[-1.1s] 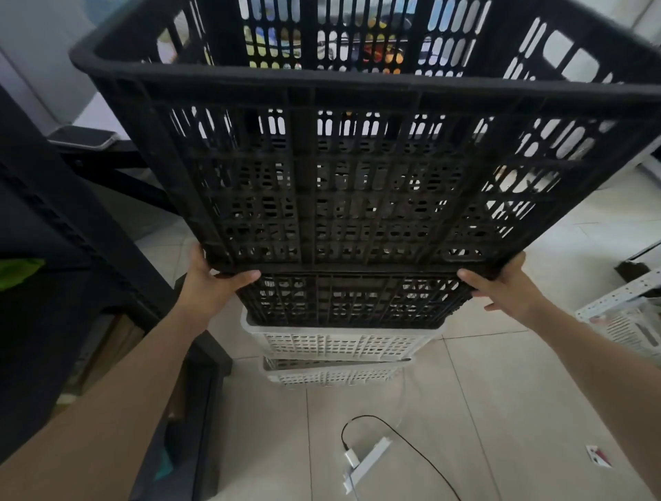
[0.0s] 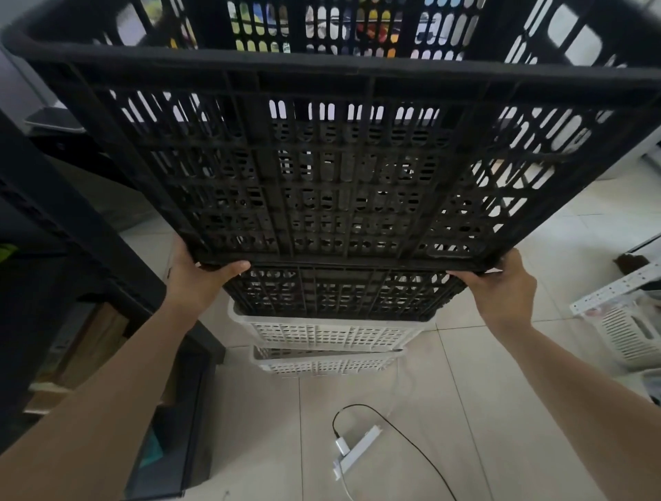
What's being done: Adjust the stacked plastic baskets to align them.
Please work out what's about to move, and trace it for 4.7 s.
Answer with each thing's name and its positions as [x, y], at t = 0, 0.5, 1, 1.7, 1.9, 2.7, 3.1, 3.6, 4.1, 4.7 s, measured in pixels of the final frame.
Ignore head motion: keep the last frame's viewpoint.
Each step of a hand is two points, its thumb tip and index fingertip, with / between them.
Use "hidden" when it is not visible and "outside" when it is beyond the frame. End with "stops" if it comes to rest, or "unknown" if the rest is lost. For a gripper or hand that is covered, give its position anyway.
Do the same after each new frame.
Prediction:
large black plastic crate: [346, 124] [358, 134] [358, 134] [358, 134] [358, 134] [358, 134] [358, 134] [358, 134] [358, 134] hidden
black plastic crate with solid label panel: [343, 292] [343, 292] [340, 295] [342, 277] [344, 272] [343, 270] [340, 277] [340, 268] [345, 267] [341, 273]
white plastic basket: [330, 334] [330, 334] [330, 334] [330, 334] [330, 334] [330, 334] [329, 335] [331, 332] [335, 332] [335, 320]
left hand: [245, 263]/[209, 228] [258, 320]/[223, 284] [277, 332]/[241, 280] [259, 301]/[225, 279] [255, 296]/[231, 279] [251, 297]/[229, 284] [273, 323]/[233, 282] [272, 324]/[246, 297] [268, 323]/[236, 296] [282, 347]/[258, 320]
right hand: [451, 265]/[484, 252] [411, 323]/[443, 292] [387, 345]/[434, 298] [413, 308]/[431, 289] [424, 299]/[437, 302] [394, 320]/[430, 301] [391, 334]/[430, 309] [390, 331]/[428, 294] [394, 331]/[415, 300] [398, 328]/[421, 295]

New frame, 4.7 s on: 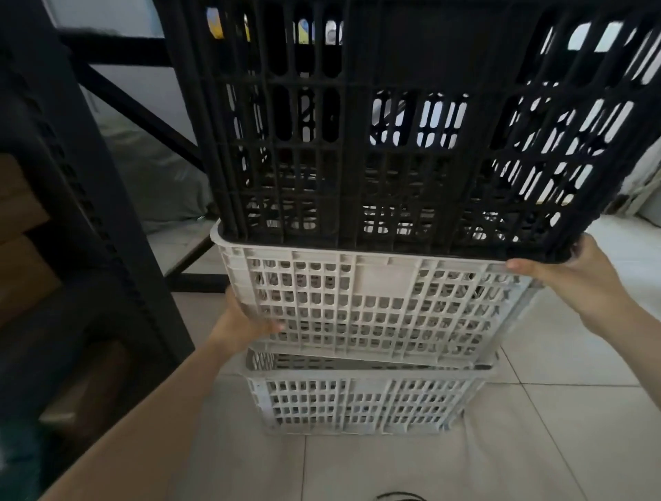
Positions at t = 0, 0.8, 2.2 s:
white plastic basket: [374, 307] [377, 307] [369, 319]
left hand: [286, 329]/[256, 289] [279, 388]/[255, 333] [278, 382]/[253, 359]
right hand: [504, 264]/[531, 231] [455, 377]/[492, 331] [475, 385]/[492, 374]

